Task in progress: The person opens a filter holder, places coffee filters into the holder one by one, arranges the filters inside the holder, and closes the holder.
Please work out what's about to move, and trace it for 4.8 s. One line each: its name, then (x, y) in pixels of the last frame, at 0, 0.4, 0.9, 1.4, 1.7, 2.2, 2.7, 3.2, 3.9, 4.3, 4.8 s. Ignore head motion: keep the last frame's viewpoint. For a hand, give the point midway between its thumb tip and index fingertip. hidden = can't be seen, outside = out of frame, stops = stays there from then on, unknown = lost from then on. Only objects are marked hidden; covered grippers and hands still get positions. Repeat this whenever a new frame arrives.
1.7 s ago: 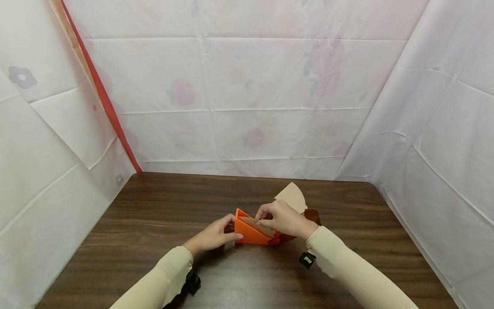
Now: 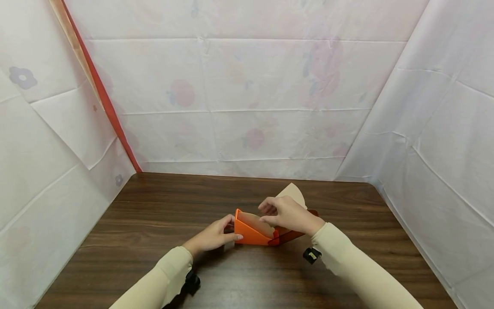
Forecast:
right hand: (254, 217) (260, 208) (272, 197) (283, 191) (290, 191) (294, 196) stops

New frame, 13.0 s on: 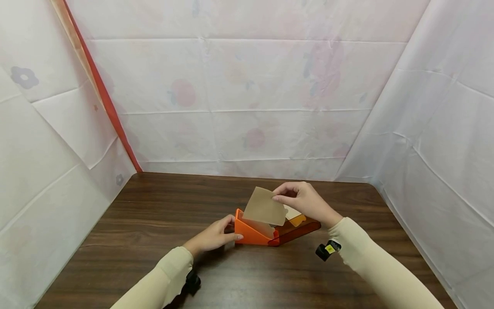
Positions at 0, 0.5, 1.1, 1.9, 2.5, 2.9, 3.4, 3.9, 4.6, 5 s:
brown paper coffee filter: (265, 209) (262, 215) (260, 222) stops
right hand: (268, 199) (261, 208) (256, 216) (253, 222) (251, 225) (251, 224) (253, 222) (258, 214) (271, 200) (280, 193)

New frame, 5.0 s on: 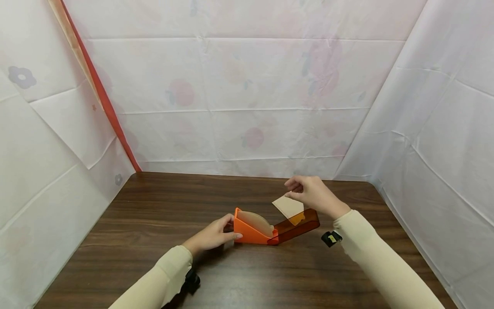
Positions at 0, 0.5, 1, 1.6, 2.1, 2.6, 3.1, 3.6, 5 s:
right hand: (279, 192) (289, 190) (294, 194) (295, 200) (295, 203) stops

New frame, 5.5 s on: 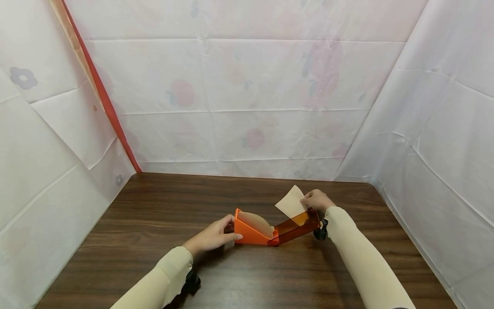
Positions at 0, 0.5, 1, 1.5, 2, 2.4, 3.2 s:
brown paper coffee filter: (293, 204) (295, 202) (296, 200) (295, 196) (293, 194) (293, 192) (289, 186)
right hand: (298, 204) (298, 200) (299, 196) (298, 191) (297, 190) (297, 188) (293, 181)

